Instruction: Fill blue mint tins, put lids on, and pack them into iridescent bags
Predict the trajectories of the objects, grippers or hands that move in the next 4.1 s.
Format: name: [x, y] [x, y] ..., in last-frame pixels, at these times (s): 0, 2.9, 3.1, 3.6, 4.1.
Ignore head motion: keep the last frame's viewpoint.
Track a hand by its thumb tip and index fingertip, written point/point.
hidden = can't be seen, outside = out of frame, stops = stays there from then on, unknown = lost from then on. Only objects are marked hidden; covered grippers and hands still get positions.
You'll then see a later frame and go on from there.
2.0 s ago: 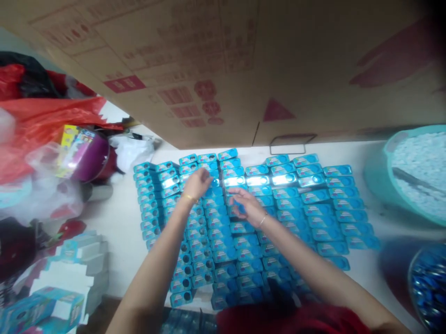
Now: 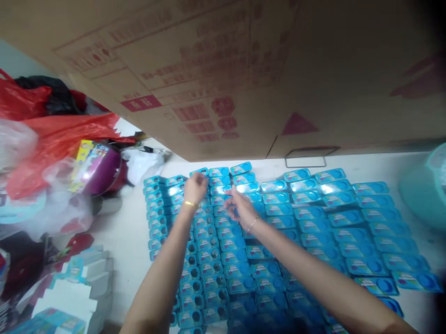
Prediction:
handful of small round blue lids: hidden outside outside [268, 266] [231, 236]
left hand: [210, 181]/[210, 183] [328, 289]/[307, 274] outside/[380, 302] [264, 263]/[259, 254] [202, 193]/[203, 192]
right hand: [233, 185]/[226, 193] outside outside [266, 266]/[266, 265] [221, 237]/[229, 240]

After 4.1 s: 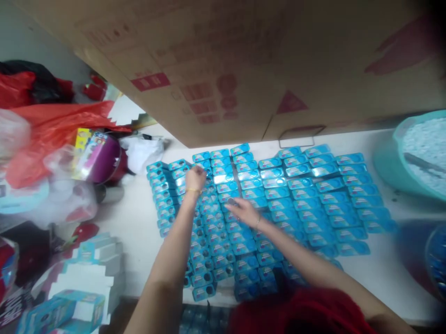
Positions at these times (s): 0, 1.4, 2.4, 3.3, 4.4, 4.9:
handful of small round blue lids: [233, 205] [241, 198] [243, 204] [255, 238] [244, 233] [236, 236]
right hand: [226, 206]/[232, 210] [236, 186]/[239, 187] [238, 192]/[237, 194] [247, 225]/[247, 227] [237, 213]/[232, 215] [229, 225]/[227, 224]

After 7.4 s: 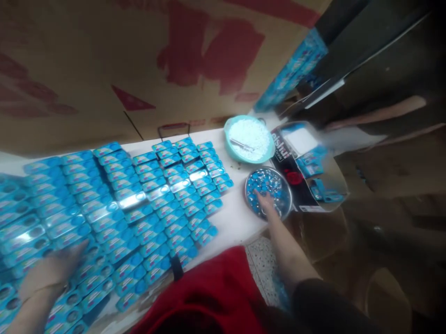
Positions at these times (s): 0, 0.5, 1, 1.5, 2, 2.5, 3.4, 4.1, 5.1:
handful of small round blue lids: hidden [276, 195] [279, 198] [183, 215] [120, 268] [127, 268] [124, 288] [130, 283] [137, 285]

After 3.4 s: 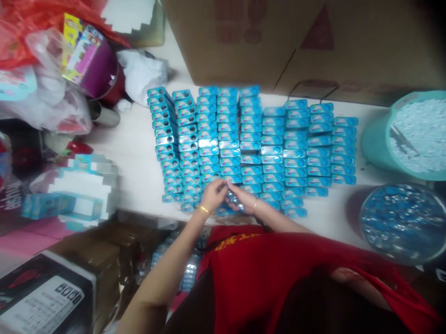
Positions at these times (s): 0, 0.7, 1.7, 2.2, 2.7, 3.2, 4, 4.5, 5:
handful of small round blue lids: [233, 199] [235, 198] [240, 202] [242, 217] [237, 226] [238, 220] [225, 206] [263, 213] [280, 246]
left hand: [226, 188]/[229, 186] [218, 176]/[212, 178] [217, 184]/[211, 184] [177, 209]/[172, 207] [170, 203]/[171, 199] [207, 200]/[208, 198] [215, 192]/[194, 177] [234, 222]/[235, 219] [234, 222]/[234, 221]
right hand: [226, 181]/[224, 192] [230, 184]/[224, 191] [232, 193]/[229, 193] [234, 207]/[232, 208] [226, 216]/[227, 218] [228, 207]/[229, 214] [221, 209]/[218, 193] [250, 201]/[252, 206] [271, 235]/[267, 238]

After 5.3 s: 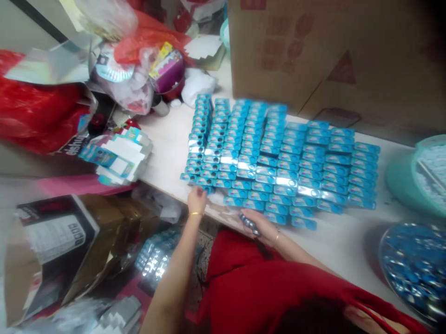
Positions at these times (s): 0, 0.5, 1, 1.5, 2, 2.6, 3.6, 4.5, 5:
handful of small round blue lids: [249, 225] [220, 199] [216, 198] [218, 194] [219, 192] [225, 188] [224, 185] [224, 175] [225, 173]
left hand: [204, 193]/[203, 193] [205, 189]/[202, 191] [208, 186]/[210, 188] [210, 181]/[204, 183] [211, 178]/[212, 179] [217, 174]/[215, 174] [215, 167]/[211, 166] [221, 162]/[221, 165] [213, 155]/[213, 156]
right hand: [242, 212]/[239, 215] [214, 187]/[216, 195] [210, 184]/[209, 191] [215, 183]/[211, 187] [215, 180]/[212, 184] [224, 175]/[219, 179] [229, 165]/[218, 174] [223, 159]/[222, 165] [223, 161]/[223, 166]

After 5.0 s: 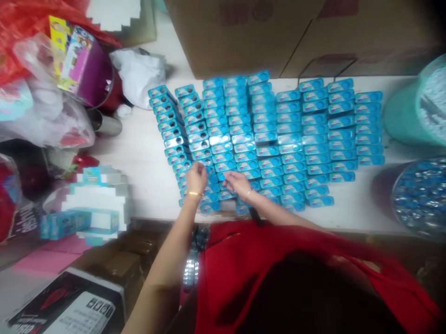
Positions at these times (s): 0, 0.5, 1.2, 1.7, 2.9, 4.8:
handful of small round blue lids: [231, 186] [231, 185] [230, 180] [229, 179] [223, 164] hidden
left hand: [206, 168]/[207, 169] [211, 170]/[205, 172] [207, 161]/[204, 162] [222, 171]/[223, 165] [220, 158]/[221, 159] unknown
right hand: [223, 173]/[225, 178] [221, 173]/[224, 179] [228, 157]/[219, 168] [224, 159]/[219, 164] [218, 148]/[220, 155] [441, 171]/outside

